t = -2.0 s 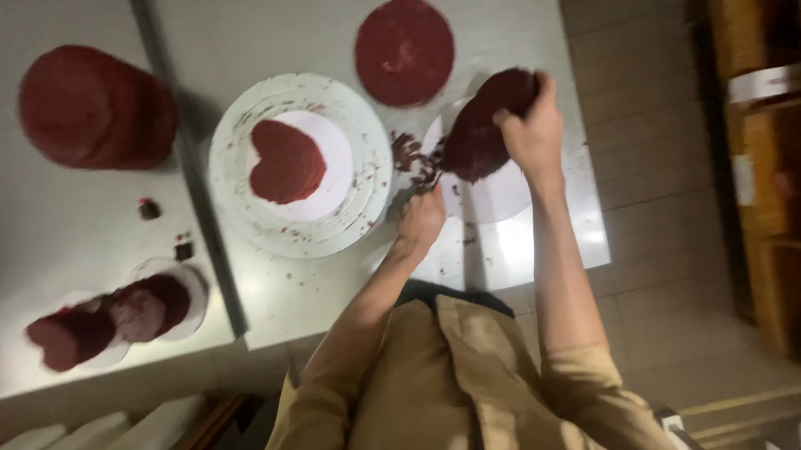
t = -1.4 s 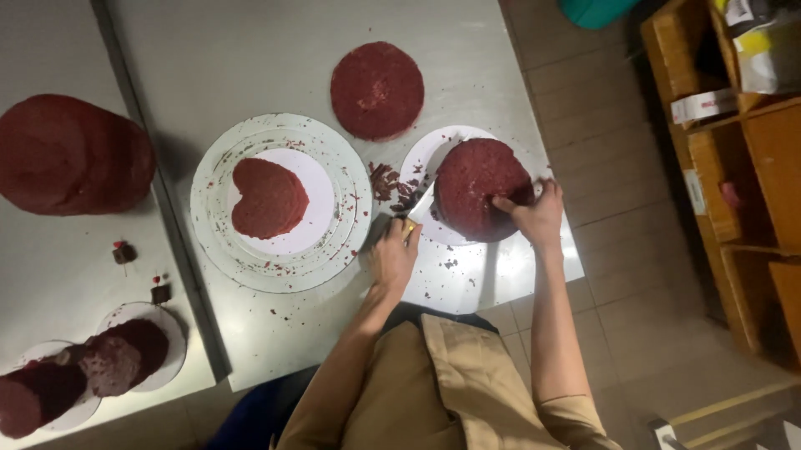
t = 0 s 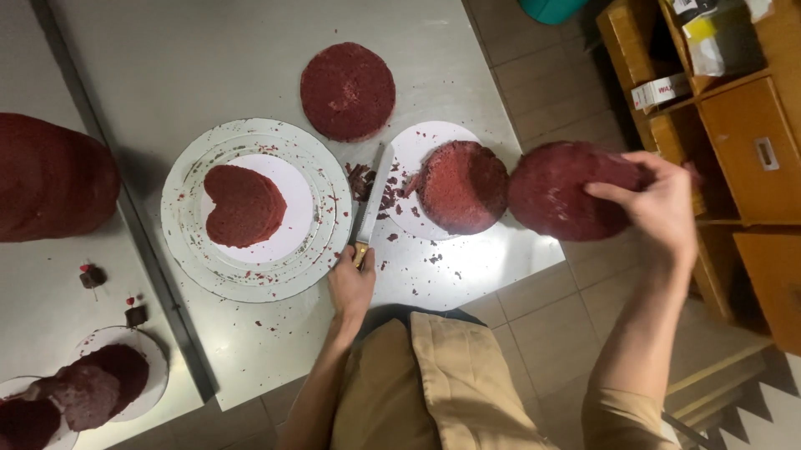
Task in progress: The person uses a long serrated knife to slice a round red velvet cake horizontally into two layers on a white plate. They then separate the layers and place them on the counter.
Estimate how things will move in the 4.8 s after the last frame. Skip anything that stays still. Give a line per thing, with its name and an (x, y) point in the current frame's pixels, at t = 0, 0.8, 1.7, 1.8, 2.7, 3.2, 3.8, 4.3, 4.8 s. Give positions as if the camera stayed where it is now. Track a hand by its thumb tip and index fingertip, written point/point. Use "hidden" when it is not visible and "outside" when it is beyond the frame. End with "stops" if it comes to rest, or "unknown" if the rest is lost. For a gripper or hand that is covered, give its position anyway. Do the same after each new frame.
round dark red cake layer: (576, 190) (480, 187) (471, 191) (474, 191) (478, 191) (474, 194) (598, 250) (557, 257) (523, 231)
round lighter red cake layer: (463, 188) hidden hidden hidden hidden hidden (467, 191) (469, 200) (435, 157)
left hand: (371, 252)/(364, 255) (376, 258)/(366, 263) (409, 203)/(411, 179) (415, 191)/(416, 177) (409, 218)/(411, 207) (426, 435)/(502, 431) (456, 168)/(436, 155) (477, 185)/(450, 167) (424, 147)/(402, 123)
right hand: (590, 190)/(609, 160) (436, 254)/(453, 213) (491, 200)/(515, 183) (493, 197)/(515, 185) (495, 198)/(508, 183) (502, 205)/(514, 184) (613, 272)/(624, 258) (567, 274)/(579, 257) (538, 244)/(550, 229)

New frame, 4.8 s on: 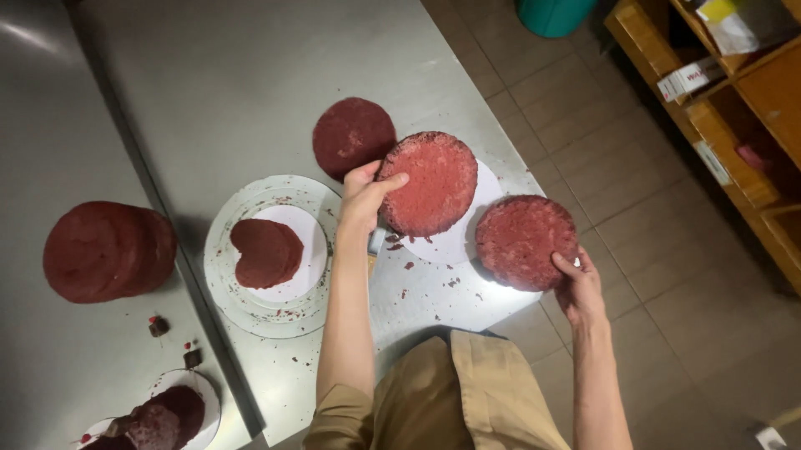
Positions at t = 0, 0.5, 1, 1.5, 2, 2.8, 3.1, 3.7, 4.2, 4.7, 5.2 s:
long serrated knife with wooden handle: (376, 244) (376, 244) (376, 244) (376, 244) (376, 244) (372, 264) (373, 266) (386, 255) (403, 240) (420, 238) (401, 243)
round dark red cake layer: (527, 243) (495, 238) (484, 247) stops
round lighter red cake layer: (427, 184) (439, 181) (495, 227) (494, 228) (532, 213) (554, 216) (542, 206) (476, 196) (475, 215) (474, 213) (464, 208)
left hand: (414, 176)/(395, 158) (394, 183)/(385, 169) (479, 237)/(481, 213) (411, 259)/(409, 230) (419, 267)/(418, 246) (391, 315)/(381, 287) (386, 313)/(375, 292) (393, 305)/(384, 285) (411, 290)/(397, 273) (415, 286)/(413, 269) (404, 291)/(400, 274)
right hand: (553, 254)/(564, 238) (522, 245)/(535, 238) (575, 192)/(508, 208) (522, 246)/(526, 217) (545, 225)/(564, 204) (567, 231)/(586, 210) (553, 219)/(573, 195) (483, 227)/(461, 209) (508, 261)/(516, 204) (484, 226)/(507, 213) (476, 234)/(491, 217)

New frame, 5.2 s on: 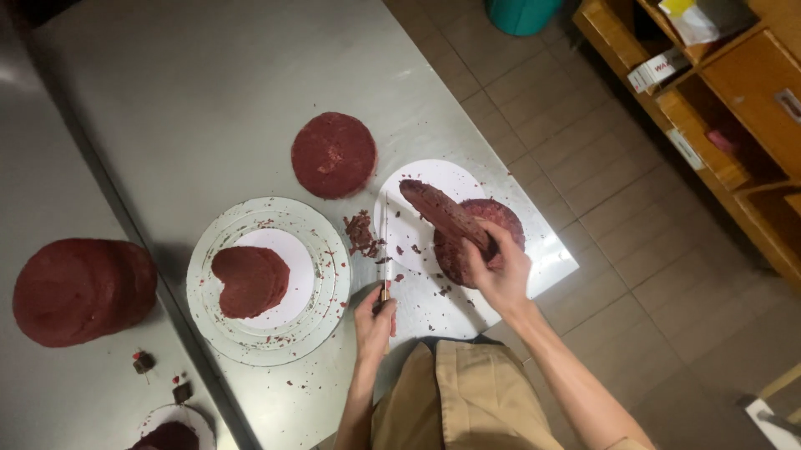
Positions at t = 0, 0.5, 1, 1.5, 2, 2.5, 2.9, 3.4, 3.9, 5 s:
long serrated knife with wooden handle: (386, 256) (375, 249) (396, 257) (421, 255) (374, 292) (365, 277) (372, 273) (373, 276) (358, 291) (403, 226)
round dark red cake layer: (479, 241) (479, 241) (479, 241) (479, 241) (479, 241) (479, 241) (477, 268) (482, 279) (492, 280) (492, 280)
round lighter red cake layer: (446, 216) (456, 231) (473, 177) (474, 178) (437, 186) (418, 203) (424, 207) (424, 207) (419, 201) (381, 192)
left hand: (393, 303)/(387, 285) (387, 289)/(375, 268) (402, 290)/(401, 270) (419, 286)/(423, 269) (382, 341)/(380, 315) (371, 321)/(365, 301) (376, 323)/(370, 305) (377, 325)/(372, 308) (374, 322)/(370, 303) (412, 327)/(423, 302)
right hand: (459, 242)/(472, 225) (462, 217)/(450, 193) (471, 151)/(454, 129) (480, 152)/(467, 132) (445, 159)/(436, 145) (415, 169)/(419, 153) (485, 219)/(483, 222) (459, 214)/(469, 218) (423, 207)/(420, 178) (380, 199)/(383, 175)

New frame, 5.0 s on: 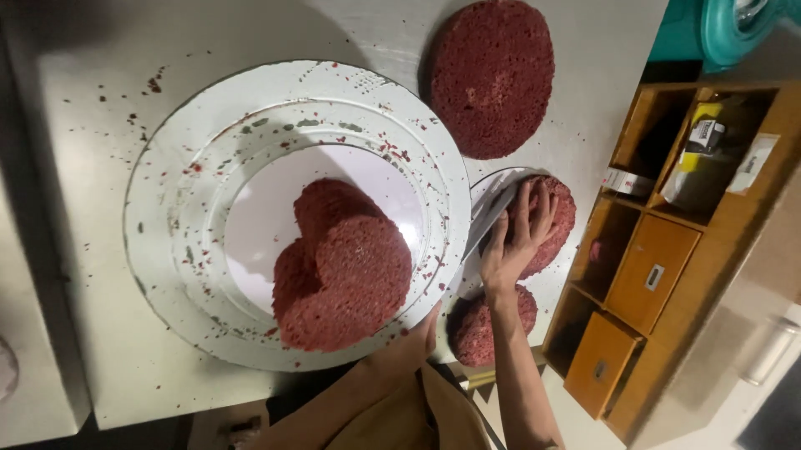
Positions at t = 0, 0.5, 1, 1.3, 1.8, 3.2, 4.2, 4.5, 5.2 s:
long serrated knife with wooden handle: (476, 238) (481, 243) (465, 229) (447, 244) (468, 276) (515, 181) (475, 216) (443, 287) (401, 313)
round lighter red cake layer: (532, 225) (534, 219) (535, 223) (536, 227) (514, 239) (525, 224) (575, 288) (575, 301) (506, 279)
left hand: (404, 340)/(429, 320) (413, 335)/(438, 318) (440, 317)/(444, 277) (424, 315)/(430, 280) (471, 343)/(474, 312) (522, 246)/(518, 236) (480, 287)/(465, 291) (427, 369)/(434, 339) (216, 264)/(231, 239)
right hand: (505, 213)/(527, 184) (506, 215)/(528, 184) (501, 209)/(527, 181) (538, 229)/(569, 208) (536, 285)/(546, 266) (534, 260)/(542, 254) (568, 303)/(596, 301) (583, 301)/(599, 303) (538, 263)/(569, 240)

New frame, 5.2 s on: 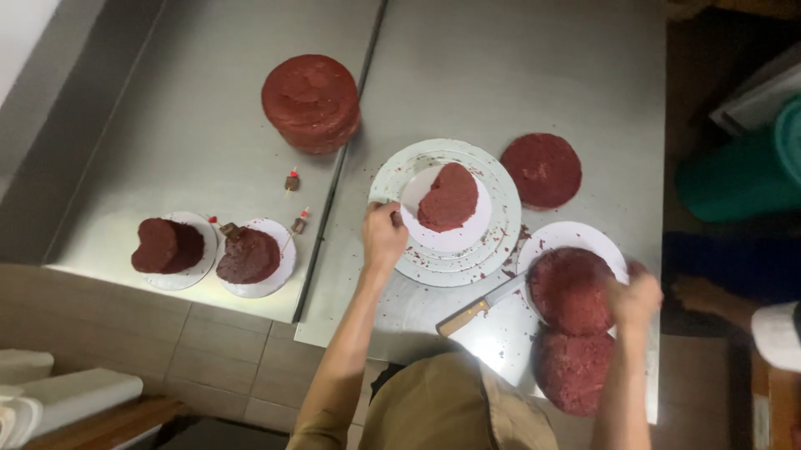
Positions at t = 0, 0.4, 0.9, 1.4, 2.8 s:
long serrated knife with wooden handle: (488, 301) (488, 301) (488, 301) (488, 301) (505, 288)
round lighter red cake layer: (573, 291) (577, 291) (577, 291) (577, 291) (550, 281)
heart-shaped red cake on white board: (448, 200) (444, 201) (369, 238) (154, 132) hidden
left hand: (394, 216)/(402, 208) (375, 225)/(367, 212) (332, 259)/(326, 248) (132, 182)/(129, 155) (481, 307)/(482, 285)
right hand: (596, 274)/(623, 263) (489, 204)/(482, 183) (428, 245)/(418, 225) (607, 269)/(604, 251) (600, 297)/(608, 297)

